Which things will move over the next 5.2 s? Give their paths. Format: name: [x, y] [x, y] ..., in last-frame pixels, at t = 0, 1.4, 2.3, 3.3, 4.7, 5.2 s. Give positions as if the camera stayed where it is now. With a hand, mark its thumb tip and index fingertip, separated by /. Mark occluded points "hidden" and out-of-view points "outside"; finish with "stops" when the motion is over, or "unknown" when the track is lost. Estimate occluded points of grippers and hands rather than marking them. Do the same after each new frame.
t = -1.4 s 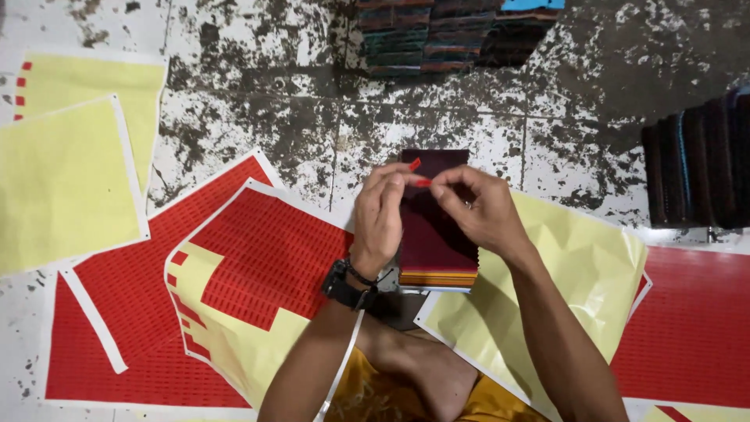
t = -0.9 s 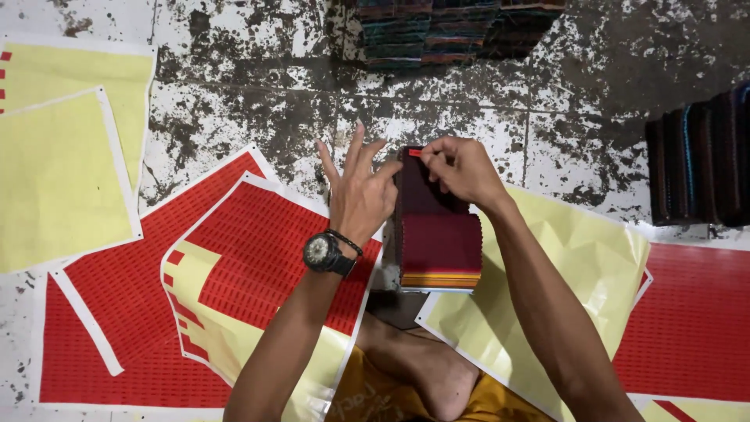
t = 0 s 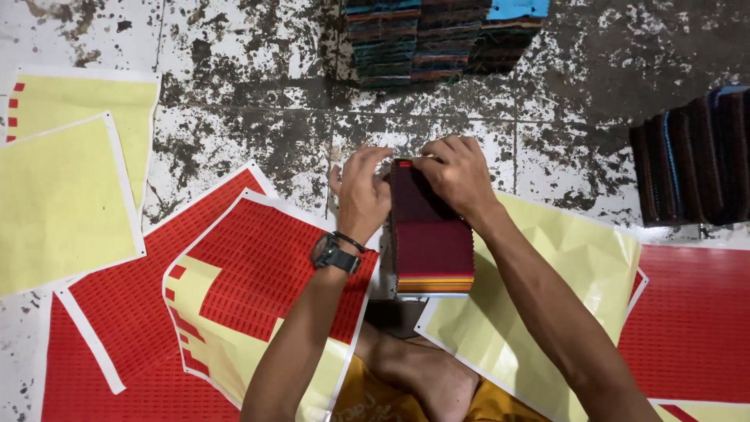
left hand: [379, 183]/[394, 151] [383, 172]/[400, 167] [381, 177]/[395, 151] [381, 174]/[403, 166] stops
right hand: [421, 159]/[420, 163] [424, 163]/[420, 148] [420, 174]/[416, 173] [422, 160]/[427, 162] [416, 166]/[416, 166] [417, 162]/[422, 162]

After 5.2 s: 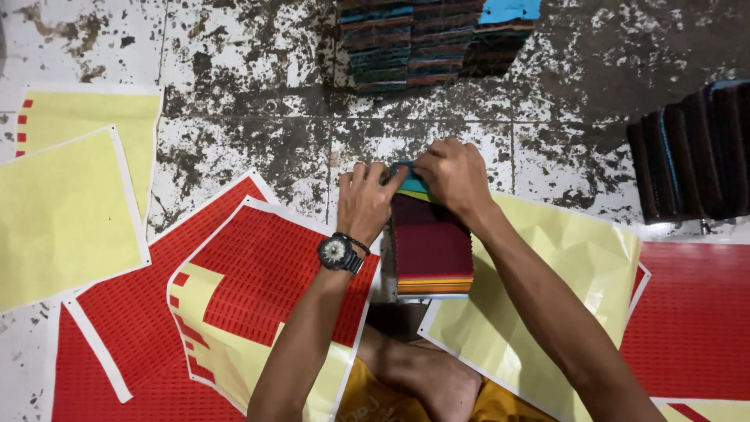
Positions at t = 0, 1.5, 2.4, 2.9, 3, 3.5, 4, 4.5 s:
left hand: [382, 180]/[402, 171] [375, 149]/[381, 140] [386, 176]/[400, 171] [370, 179]/[387, 159] [380, 173]/[396, 168] [389, 158]/[396, 180] [403, 188]/[401, 179] [409, 192]/[402, 176]
right hand: [417, 167]/[421, 167] [426, 177]/[424, 176] [433, 173]/[428, 157] [434, 181]/[437, 181] [430, 195]/[430, 178] [423, 188]/[422, 166] [439, 210]/[433, 208] [436, 224]/[429, 230]

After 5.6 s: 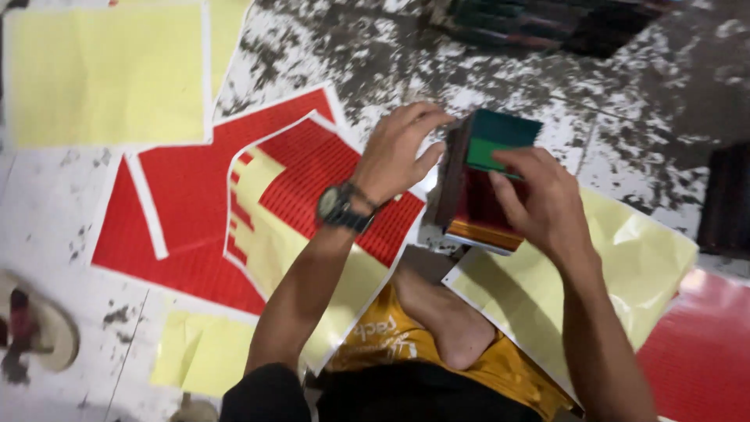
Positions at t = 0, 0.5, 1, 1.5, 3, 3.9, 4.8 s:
multicolored fabric swatch book: [490, 182] [504, 188] stops
partly peeled red sticker sheet: [314, 223] [310, 234] [312, 237] [311, 238] [314, 237] stops
small red sticker: hidden hidden hidden hidden hidden [351, 264] [338, 257]
left hand: [440, 148]/[449, 120] [369, 283]/[367, 271] [372, 290]/[374, 278] [387, 294]/[382, 286] [378, 297]/[356, 265] [366, 280]/[339, 252] [360, 272]/[326, 252]
right hand: [495, 178]/[492, 155] [383, 283]/[387, 263] [386, 283]/[390, 274] [401, 309]/[389, 289] [384, 290]/[384, 277] [375, 274]/[382, 269] [364, 264]/[376, 249]

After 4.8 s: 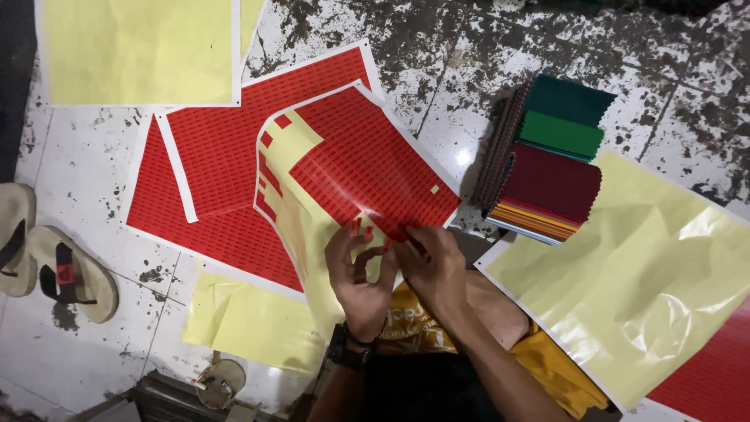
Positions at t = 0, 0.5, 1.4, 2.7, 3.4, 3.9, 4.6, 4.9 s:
partly peeled red sticker sheet: [345, 206] [343, 209] [347, 212] [398, 180] stops
small red sticker: [386, 245] [382, 241] [375, 241] [607, 151] [559, 82] [558, 80] hidden hidden
small red sticker: [368, 232] [358, 229] [354, 234] [602, 113] hidden hidden [543, 68] [556, 84]
left hand: [391, 248]/[356, 227] [350, 261]/[331, 224] [326, 264]/[325, 230] [580, 140]/[585, 157] [518, 96]/[542, 87] [527, 94]/[551, 87] [512, 87]/[543, 47] [523, 93]/[559, 67]
right hand: [394, 240]/[407, 225] [395, 263]/[409, 250] [398, 240]/[402, 236] [599, 175]/[595, 170] [566, 99]/[561, 97] [575, 95]/[582, 67] [572, 135]/[572, 133] [578, 119]/[565, 103]

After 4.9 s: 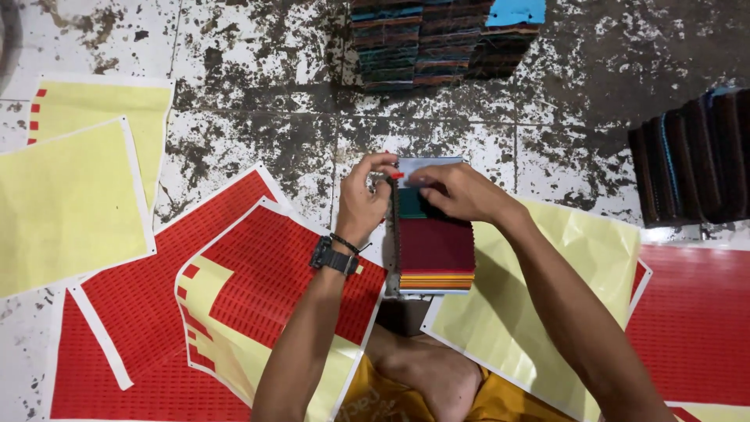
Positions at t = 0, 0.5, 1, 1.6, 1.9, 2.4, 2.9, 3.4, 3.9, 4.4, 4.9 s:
small red sticker: [396, 175] [407, 167] [408, 165] [406, 167] hidden hidden hidden hidden hidden hidden hidden
small red sticker: hidden hidden hidden hidden [395, 172] [406, 177] [410, 165] [410, 166] hidden hidden hidden
small red sticker: hidden hidden hidden hidden [386, 162] hidden hidden hidden [408, 180] [410, 180] [408, 164]
left hand: [380, 183]/[396, 159] [384, 180]/[397, 151] [386, 176]/[405, 168] [375, 180]/[394, 155] [379, 180]/[385, 143] [393, 183]/[405, 152] [386, 176]/[403, 165] [389, 176]/[403, 165] [381, 183]/[390, 146] [383, 178]/[398, 148] [383, 177]/[398, 172]
right hand: [427, 194]/[414, 183] [418, 176]/[415, 177] [419, 172]/[418, 174] [426, 164]/[427, 165] [423, 193]/[419, 187] [420, 183]/[417, 184] [419, 173]/[416, 171] [422, 167]/[429, 167] [422, 191]/[418, 186] [422, 185]/[418, 185] [418, 170]/[418, 171]

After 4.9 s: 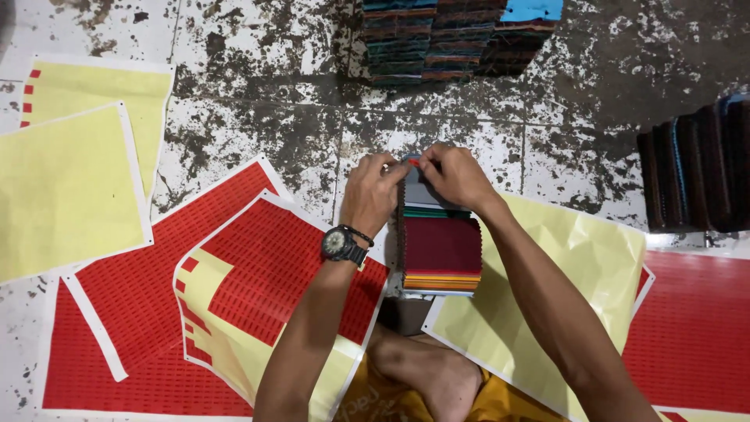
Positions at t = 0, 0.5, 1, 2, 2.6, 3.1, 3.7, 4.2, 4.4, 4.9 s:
small red sticker: [389, 211] [387, 209] [384, 206] [390, 185] hidden hidden hidden [407, 189] [408, 181] [415, 166]
left hand: [388, 174]/[403, 170] [398, 175]/[411, 167] [379, 176]/[394, 150] [380, 141]/[385, 134] [395, 173]/[409, 167] [396, 172]/[412, 166] [374, 165]/[384, 154] [405, 139]/[421, 141] [387, 144]/[390, 134] [386, 177]/[399, 169]
right hand: [423, 168]/[423, 169] [435, 167]/[431, 152] [437, 172]/[442, 180] [427, 181]/[422, 181] [424, 172]/[422, 170] [429, 167]/[426, 158] [431, 178]/[423, 168] [418, 199]/[411, 198] [422, 188]/[416, 187] [424, 173]/[421, 171]

